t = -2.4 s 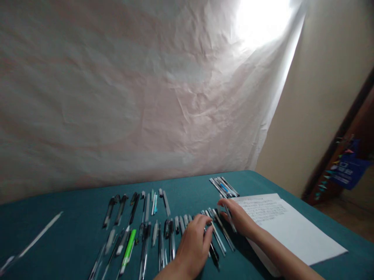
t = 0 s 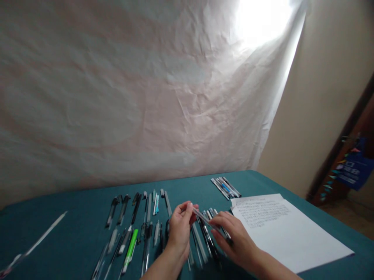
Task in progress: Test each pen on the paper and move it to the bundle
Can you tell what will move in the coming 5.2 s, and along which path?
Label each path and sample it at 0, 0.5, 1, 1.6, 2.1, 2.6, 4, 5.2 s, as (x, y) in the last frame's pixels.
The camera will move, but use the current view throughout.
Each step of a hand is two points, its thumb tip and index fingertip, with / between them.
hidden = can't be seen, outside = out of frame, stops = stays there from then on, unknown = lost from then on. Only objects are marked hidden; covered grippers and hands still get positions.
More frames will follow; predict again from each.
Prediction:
translucent gray pen: (210, 224) (216, 189) (233, 185) stops
white and pale blue pen: (225, 229) (225, 229) (225, 229) (225, 229) (225, 229) (231, 225) (218, 228) (217, 228)
left hand: (193, 204)/(190, 204) (194, 210)/(191, 201) (203, 229)/(209, 222) (204, 228)/(208, 225) (205, 227)/(209, 226) (205, 228)/(209, 227) (179, 196)/(179, 197) (213, 219)/(213, 216)
right hand: (215, 230)/(209, 226) (226, 197)/(225, 199) (238, 188)/(240, 191) (226, 198)/(227, 194) (224, 227)/(222, 211) (235, 226)/(227, 215) (216, 228)/(215, 233) (215, 226)/(211, 228)

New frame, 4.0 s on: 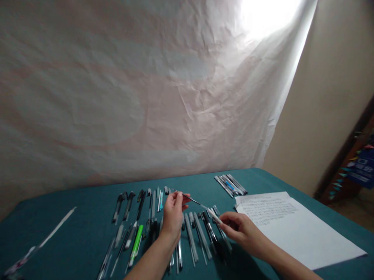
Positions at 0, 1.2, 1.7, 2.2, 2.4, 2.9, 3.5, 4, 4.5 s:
white and pale blue pen: (223, 226) (222, 226) (210, 221) (206, 224) (205, 221) (208, 223) (211, 226) stops
left hand: (183, 193)/(183, 194) (217, 216)/(217, 213) (205, 207)/(206, 209) (207, 209)/(209, 210) (209, 211)/(210, 211) (216, 220)/(218, 219) (219, 223)/(223, 223) stops
right hand: (220, 225)/(219, 231) (219, 224)/(215, 226) (224, 215)/(220, 217) (227, 218)/(224, 222) (231, 220)/(228, 226) (229, 207)/(225, 205) (226, 213)/(222, 211) (224, 214)/(224, 216) (224, 213)/(220, 216)

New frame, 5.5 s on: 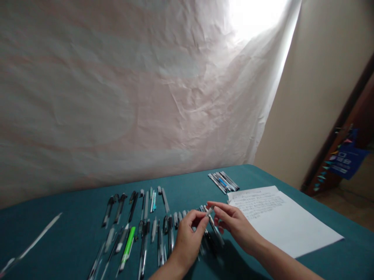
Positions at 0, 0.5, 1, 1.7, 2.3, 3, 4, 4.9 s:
white and pale blue pen: (202, 223) (202, 224) (203, 224) (203, 224) (229, 216) (241, 201) (269, 206) (274, 209)
left hand: (208, 218)/(211, 219) (208, 219)/(210, 220) (210, 220)/(211, 221) (209, 219)/(210, 220) (220, 228)/(223, 220) outside/(264, 248) (272, 276)/(252, 242) unknown
right hand: (215, 210)/(208, 207) (215, 210)/(209, 209) (214, 211)/(210, 213) (215, 212)/(214, 217) (231, 203)/(225, 196) (240, 193)/(235, 190) (256, 207)/(257, 212) (260, 211)/(264, 217)

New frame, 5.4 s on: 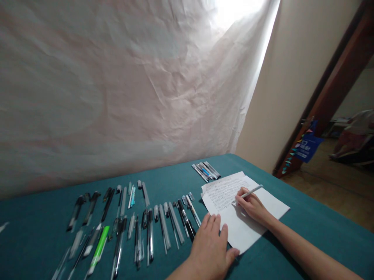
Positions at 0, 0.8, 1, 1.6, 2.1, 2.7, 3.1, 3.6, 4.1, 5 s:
white and pale blue pen: (248, 194) (248, 194) (249, 194) (247, 194) (243, 194) (196, 199) (217, 193) (216, 207) (210, 218) (210, 221)
clear pen cap: (191, 196) (191, 196) (191, 196) (191, 196) (191, 196) (190, 195) (200, 191) (188, 191) (189, 192) (194, 197)
right hand: (236, 197)/(240, 202) (237, 196)/(239, 202) (237, 197)/(240, 202) (237, 197)/(239, 202) (230, 190)/(226, 193) (193, 200)/(188, 192) (203, 193)/(200, 181) (203, 203)/(196, 189) (203, 209)/(200, 209) (201, 209)/(199, 212)

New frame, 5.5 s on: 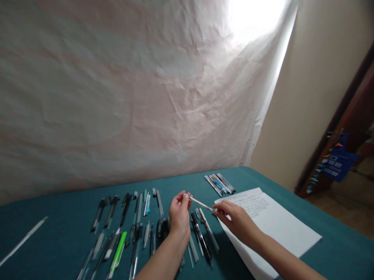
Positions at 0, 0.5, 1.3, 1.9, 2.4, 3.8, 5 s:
white and pale blue pen: (206, 207) (227, 180) (229, 182) (232, 184) stops
white pen with clear barrel: (209, 230) (209, 230) (209, 230) (209, 227) (216, 226) (207, 230) (212, 221)
clear pen cap: (188, 197) (218, 171) (223, 176) hidden hidden hidden hidden
left hand: (187, 196)/(185, 193) (192, 198)/(188, 197) (192, 200)/(191, 199) (197, 210)/(196, 206) (201, 215)/(201, 212) (174, 193)/(175, 194) (203, 220)/(205, 225)
right hand: (217, 214)/(214, 213) (233, 186)/(234, 189) (230, 183)/(230, 185) (211, 230)/(209, 218) (219, 230)/(213, 223) (206, 228)/(205, 236) (210, 218)/(206, 219)

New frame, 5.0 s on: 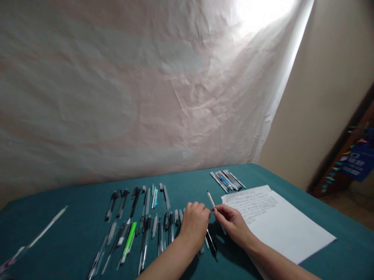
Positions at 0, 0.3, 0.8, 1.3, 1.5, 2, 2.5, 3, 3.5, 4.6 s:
white pen with clear barrel: (217, 214) (220, 209) (223, 207) (218, 215) (216, 218) (216, 218) (217, 218) (219, 215) stops
left hand: (209, 214)/(211, 219) (212, 210)/(212, 214) (211, 210)/(215, 207) (198, 194)/(197, 192) (197, 195)/(195, 191) (198, 194)/(195, 191) (203, 197)/(198, 193) (205, 199)/(200, 196) stops
right hand: (215, 212)/(212, 213) (219, 210)/(216, 212) (222, 207)/(218, 207) (216, 217)/(214, 220) (215, 220)/(213, 224) (215, 219)/(212, 223) (215, 219)/(213, 223) (216, 216)/(215, 216) (216, 217)/(216, 215) (218, 214)/(215, 218)

